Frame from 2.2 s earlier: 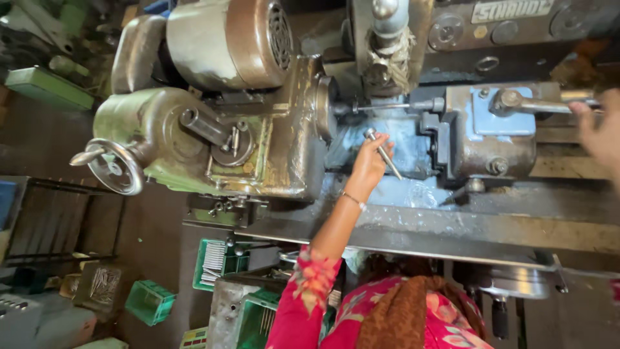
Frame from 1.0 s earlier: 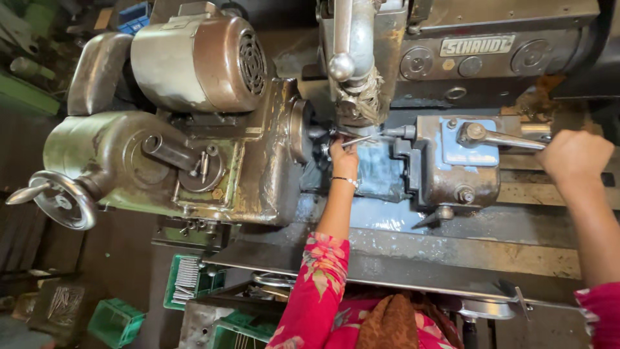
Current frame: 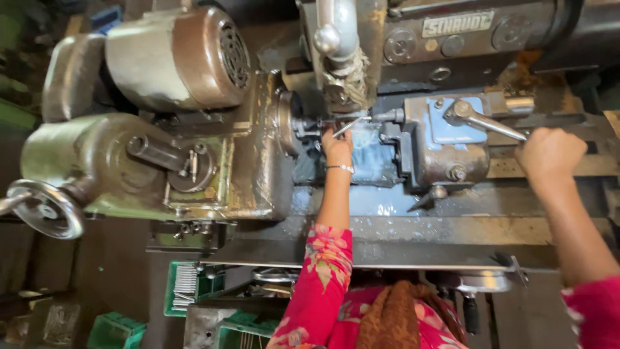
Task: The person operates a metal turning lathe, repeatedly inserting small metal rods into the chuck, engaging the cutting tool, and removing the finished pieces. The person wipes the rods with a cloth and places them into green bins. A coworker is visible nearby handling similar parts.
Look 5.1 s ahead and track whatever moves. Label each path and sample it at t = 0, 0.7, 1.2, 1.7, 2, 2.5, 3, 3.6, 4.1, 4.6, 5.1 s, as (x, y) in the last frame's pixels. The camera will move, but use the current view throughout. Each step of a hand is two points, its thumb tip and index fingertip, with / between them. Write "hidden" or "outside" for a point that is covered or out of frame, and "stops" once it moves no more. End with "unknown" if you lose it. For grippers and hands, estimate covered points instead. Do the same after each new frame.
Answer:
steel lever with black knob: (499, 128) (500, 113) (517, 117) (517, 117) hidden hidden hidden hidden hidden hidden hidden
slim steel rod: (345, 128) (343, 122) (334, 150) (266, 238) (258, 309) (268, 328) outside outside outside (269, 345) (273, 344)
metal drive dog clamp: (319, 144) (317, 138) (310, 140) (265, 236) (252, 311) (256, 338) outside outside outside outside (306, 308)
left hand: (329, 122)/(330, 118) (325, 117)/(325, 114) (319, 124)/(323, 124) (281, 238)/(264, 232) (264, 300)/(265, 302) (272, 317)/(271, 331) outside outside outside (261, 344)/outside (271, 344)/(261, 330)
right hand: (530, 144)/(541, 149) (532, 123)/(551, 113) (563, 262)/(574, 272) (436, 251)/(442, 239) (356, 279)/(352, 271) (292, 304)/(288, 314) (301, 329)/(305, 338) (285, 338)/outside (296, 347)/outside (276, 344)/(282, 348) (321, 298)/(329, 294)

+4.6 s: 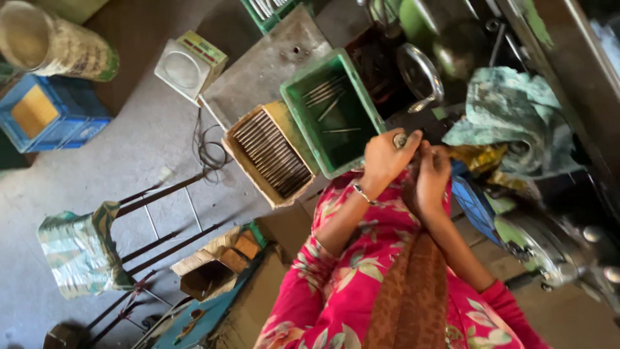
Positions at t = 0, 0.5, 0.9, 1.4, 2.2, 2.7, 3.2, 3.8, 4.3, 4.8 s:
slim steel rod: (397, 142) (344, 141) (344, 124) (344, 124) hidden hidden hidden hidden hidden hidden
slim steel rod: hidden hidden hidden hidden hidden hidden hidden (419, 161) (443, 195) (499, 200)
metal drive dog clamp: (402, 141) (480, 153) (484, 174) (471, 184) (455, 189) (462, 208) (444, 184) (442, 144) (474, 176) (490, 194)
left hand: (421, 137)/(406, 152) (356, 140)/(359, 122) (293, 145)/(291, 141) (301, 158)/(301, 154) (342, 125)/(343, 127) (334, 97)/(335, 103) (349, 102)/(350, 101) (434, 145)/(445, 150) (464, 157)/(483, 175) (511, 208)/(512, 189)
right hand: (424, 151)/(423, 159) (490, 159)/(496, 163) (497, 183)/(501, 187) (483, 186)/(487, 190) (463, 187)/(469, 191) (471, 207)/(477, 210) (453, 184)/(459, 185) (461, 154)/(465, 154) (480, 189)/(493, 189) (504, 204)/(488, 208)

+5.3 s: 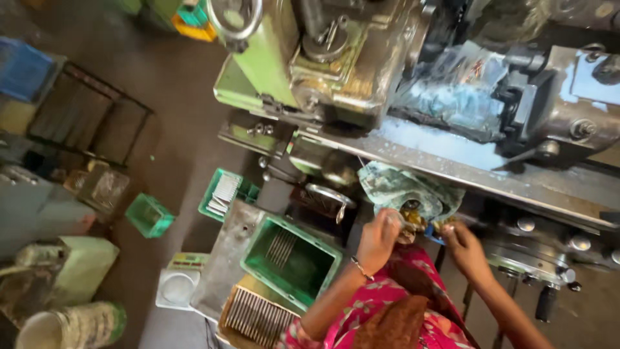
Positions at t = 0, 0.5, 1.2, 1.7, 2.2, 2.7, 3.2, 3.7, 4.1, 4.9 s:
slim steel rod: hidden (477, 47) (477, 47) (477, 47) (477, 47) (477, 47) (477, 47) (472, 79) (462, 53) (464, 55)
slim steel rod: (390, 223) (444, 204) (487, 167) (517, 138) (531, 110) (578, 64) (503, 59) (483, 69) (482, 31) (486, 34)
metal drive dog clamp: hidden (443, 46) (443, 46) (443, 46) (443, 46) (443, 46) (443, 46) (444, 63) (425, 63) (426, 66)
metal drive dog clamp: (393, 219) (460, 168) (524, 132) (561, 89) (562, 69) (604, 42) (477, 47) (454, 56) (455, 27) (453, 31)
left hand: (395, 222)/(398, 221) (417, 172)/(434, 192) (493, 160)/(485, 171) (502, 148)/(483, 159) (505, 124)/(485, 138) (541, 96)/(520, 117) (466, 59)/(464, 59) (444, 64)/(447, 61) (434, 49)/(432, 47) (437, 53)/(433, 51)
right hand: (443, 225)/(444, 231) (471, 195)/(469, 184) (528, 177)/(521, 166) (551, 134)/(568, 116) (526, 125)/(553, 130) (562, 105)/(593, 113) outside outside outside outside

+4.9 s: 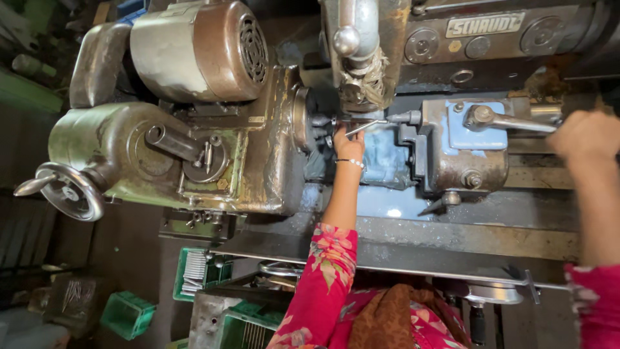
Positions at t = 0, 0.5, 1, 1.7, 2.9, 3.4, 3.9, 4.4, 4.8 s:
slim steel rod: (358, 129) (357, 128) (339, 145) (236, 265) (264, 338) (269, 345) (266, 347) (293, 340) (284, 322)
metal drive dog clamp: (330, 142) (327, 142) (313, 134) (227, 275) outside outside outside outside outside
left hand: (341, 123)/(338, 120) (336, 119)/(335, 115) (330, 120)/(330, 119) (249, 260)/(245, 259) (277, 336)/(268, 345) outside outside (246, 331)/(257, 346) (270, 338)/(260, 327)
right hand: (549, 140)/(572, 139) (560, 127)/(587, 125) outside (417, 309)/(407, 300) (296, 315)/(297, 325) (297, 331)/(301, 342) (283, 332)/(291, 348) (254, 345)/(259, 337) (298, 308)/(302, 304)

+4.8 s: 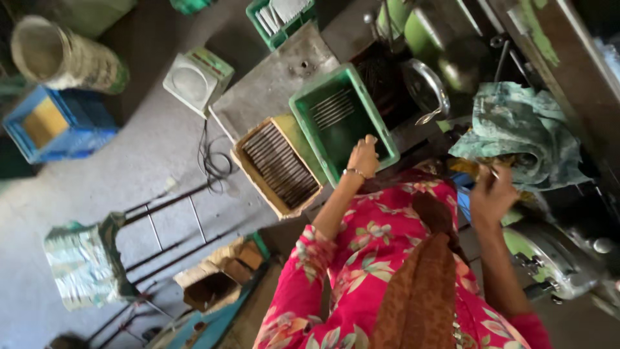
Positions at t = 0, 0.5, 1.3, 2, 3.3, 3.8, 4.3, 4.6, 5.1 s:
slim steel rod: (363, 151) (341, 147) (341, 147) (341, 147) (341, 147) (341, 147) (341, 147) hidden hidden
slim steel rod: hidden hidden (304, 161) (437, 179) (485, 200) (532, 205) (586, 207) outside outside
metal drive dog clamp: (492, 173) (502, 216) (446, 192) (454, 173) (524, 177) (562, 196) outside outside outside
left hand: (375, 153)/(375, 137) (292, 177)/(292, 159) (316, 160)/(312, 160) (444, 160)/(450, 174) (508, 161)/(492, 191) (571, 203)/(556, 209) outside/(603, 214) outside outside
right hand: (484, 165)/(490, 165) (495, 212)/(498, 215) (453, 195)/(459, 193) (460, 184)/(467, 180) (547, 207)/(561, 197) (581, 233)/(593, 229) outside outside outside

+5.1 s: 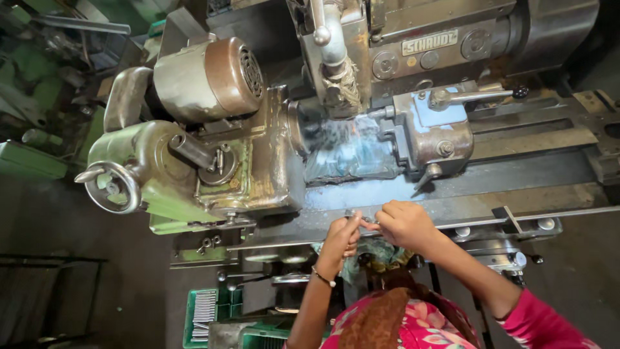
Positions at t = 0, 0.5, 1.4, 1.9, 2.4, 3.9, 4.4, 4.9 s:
steel lever with black knob: (481, 95) (481, 95) (492, 98) (494, 95) (497, 97) (491, 93) (489, 92) (498, 80)
slim steel rod: (347, 116) (347, 116) (347, 116) (347, 116) (347, 116) (359, 130) (356, 123) (361, 123)
slim steel rod: (348, 228) (357, 210) (360, 154) (360, 158) (355, 157) (356, 124) (360, 113) (360, 112)
metal drive dog clamp: (354, 215) (361, 196) (346, 135) (352, 138) (347, 135) (340, 122) (337, 117) (335, 116)
metal drive dog clamp: hidden hidden (335, 124) (335, 124) (335, 124) (334, 137) stops
left hand: (357, 214)/(363, 228) (366, 196)/(365, 212) (356, 136)/(356, 136) (358, 135)/(356, 139) (355, 134)/(353, 138) (347, 118)/(344, 117) (340, 118)/(342, 117) (342, 116)/(344, 114)
right hand: (371, 225)/(385, 222) (376, 203)/(399, 203) (512, 104)/(530, 96) (520, 102)/(533, 99) (523, 104)/(539, 100) (530, 84)/(533, 94) (523, 89)/(529, 94) (527, 93)/(547, 83)

